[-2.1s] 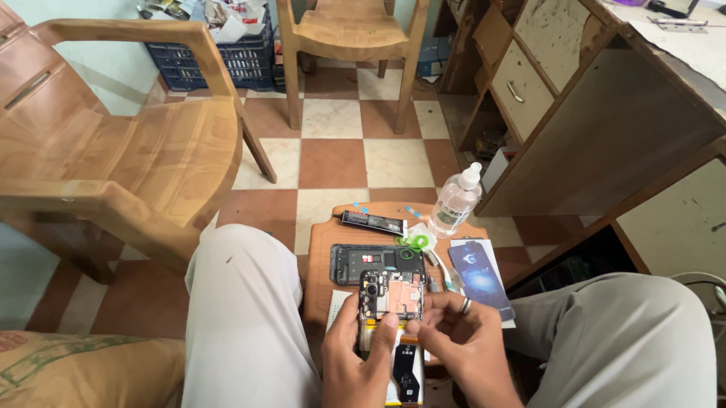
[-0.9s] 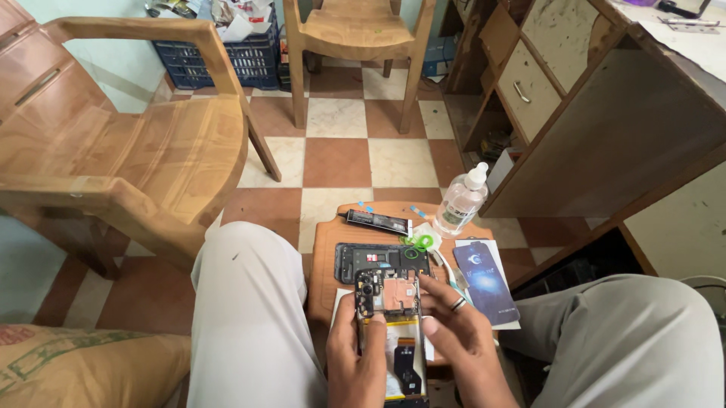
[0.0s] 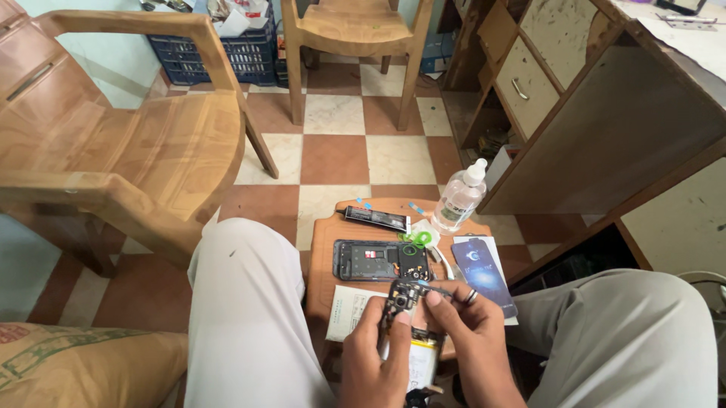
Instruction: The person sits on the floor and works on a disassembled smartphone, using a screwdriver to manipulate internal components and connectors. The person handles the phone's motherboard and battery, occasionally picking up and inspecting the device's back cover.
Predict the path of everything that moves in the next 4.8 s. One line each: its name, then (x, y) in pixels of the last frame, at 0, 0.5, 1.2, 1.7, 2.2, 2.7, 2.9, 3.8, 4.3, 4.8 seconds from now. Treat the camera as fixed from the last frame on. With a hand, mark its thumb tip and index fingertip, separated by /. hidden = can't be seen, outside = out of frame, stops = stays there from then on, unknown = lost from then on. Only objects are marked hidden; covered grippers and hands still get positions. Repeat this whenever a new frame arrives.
disassembled smartphone: (408, 343) (416, 346) (402, 338) (406, 337) (401, 339) (396, 340) stops
left hand: (403, 314)/(405, 316) (392, 315)/(410, 304) (370, 309)/(384, 288) (379, 310)/(396, 289) (402, 322)/(400, 299) (397, 319)/(396, 299) (397, 320)/(393, 296) (390, 315)/(380, 295) (396, 321)/(382, 293) (395, 321)/(384, 294)
right hand: (432, 298)/(424, 293) (435, 299)/(428, 307) (410, 333)/(419, 263) (416, 319)/(418, 269) (413, 322)/(416, 275) (417, 325)/(410, 273) (415, 324)/(409, 273) (418, 333)/(412, 312) (417, 327)/(418, 313) (416, 327)/(423, 313)

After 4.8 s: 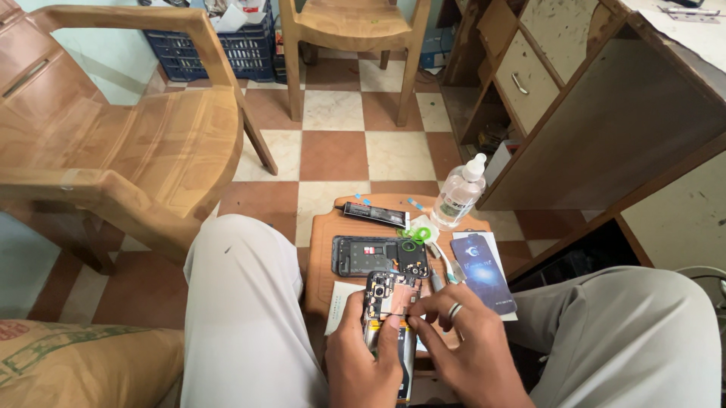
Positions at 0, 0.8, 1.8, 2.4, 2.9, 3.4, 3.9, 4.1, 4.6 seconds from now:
left hand: (392, 318)/(380, 291) (398, 322)/(391, 296) (393, 315)/(392, 294) (397, 319)/(395, 298) (394, 317)/(392, 297) (395, 309)/(387, 289) (390, 317)/(390, 292) (397, 320)/(393, 294) (402, 320)/(399, 298)
right hand: (413, 324)/(419, 311) (420, 317)/(424, 287) (422, 315)/(415, 295) (413, 320)/(412, 313) (416, 321)/(412, 302) (413, 331)/(412, 290) (416, 320)/(414, 294) (419, 313)/(414, 299) (418, 311)/(413, 304)

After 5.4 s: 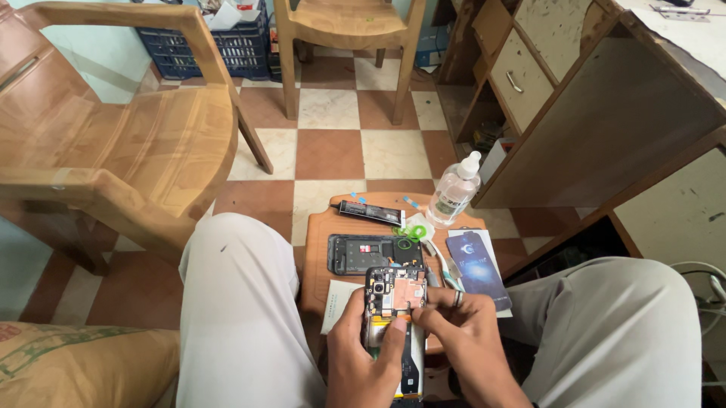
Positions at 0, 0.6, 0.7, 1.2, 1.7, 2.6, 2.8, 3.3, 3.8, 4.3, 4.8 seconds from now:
disassembled smartphone: (395, 332) (391, 337) (390, 336) (382, 335) (385, 337) (402, 336) (402, 337) (399, 337) (395, 329) (377, 295) (387, 295)
left hand: (400, 318)/(398, 298) (393, 311)/(392, 299) (392, 311)/(390, 296) (378, 306)/(381, 300) (384, 308)/(387, 305) (403, 310)/(406, 295) (405, 310)/(407, 297) (400, 313)/(403, 297) (395, 307)/(399, 293) (371, 257)/(371, 255) (347, 238)/(382, 247)
right hand: (417, 313)/(406, 306) (413, 319)/(414, 323) (411, 317)/(415, 325) (419, 321)/(407, 300) (420, 319)/(411, 311) (435, 308)/(427, 316) (438, 308)/(426, 317) (432, 303)/(427, 329) (423, 298)/(413, 311) (406, 309)/(408, 328) (408, 312)/(400, 337)

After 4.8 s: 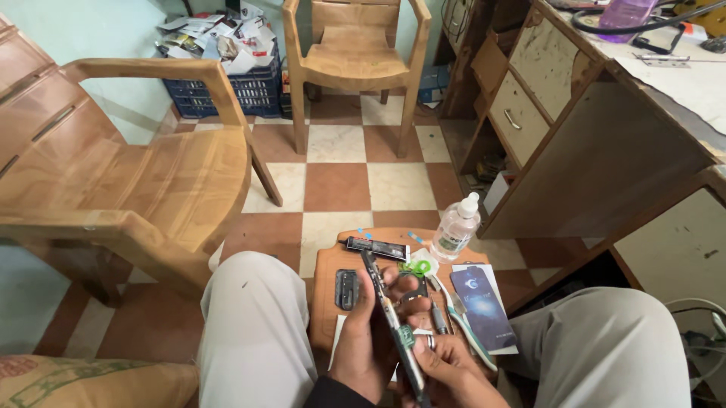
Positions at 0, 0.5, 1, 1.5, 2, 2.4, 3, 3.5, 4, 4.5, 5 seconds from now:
disassembled smartphone: (395, 329) (418, 348) (419, 357) (409, 357) (406, 359) (404, 359) (406, 361) stops
left hand: (356, 274)/(390, 282) (419, 298)/(425, 312) (428, 309)/(433, 313) (426, 312)/(424, 314) stops
right hand: (416, 346)/(409, 372) (455, 347)/(417, 268) (453, 364)/(411, 284) (442, 362)/(411, 291) (437, 371)/(406, 296) (438, 373)/(405, 295) (439, 373)/(409, 298) (444, 369)/(415, 296) stops

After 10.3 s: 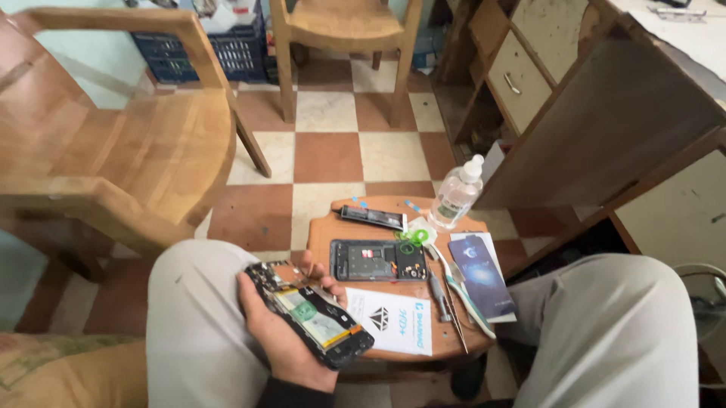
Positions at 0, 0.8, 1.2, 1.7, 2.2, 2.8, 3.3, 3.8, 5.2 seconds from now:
disassembled smartphone: (307, 313) (314, 319) (318, 321) (331, 310) (337, 310) (341, 313) (338, 316) (346, 317) (365, 308)
black plastic phone midframe: (379, 261) (376, 261) (378, 258) (380, 262) (381, 264) (382, 264) (396, 223) (440, 259) (490, 280)
left hand: (240, 271)/(305, 259) (301, 278)/(304, 284) (309, 281)/(315, 284) (334, 279)/(332, 271) (344, 284)/(340, 270) (345, 288)/(343, 271) (342, 294)/(339, 271) (350, 298)/(351, 266) (360, 274)/(373, 268)
right hand: outside (421, 284)/(416, 277) (427, 281)/(423, 272) (427, 287)/(416, 276) (402, 292)/(389, 278) (412, 293)/(392, 275) (428, 260)/(417, 236) (465, 267)/(447, 258) (425, 275)/(419, 264)

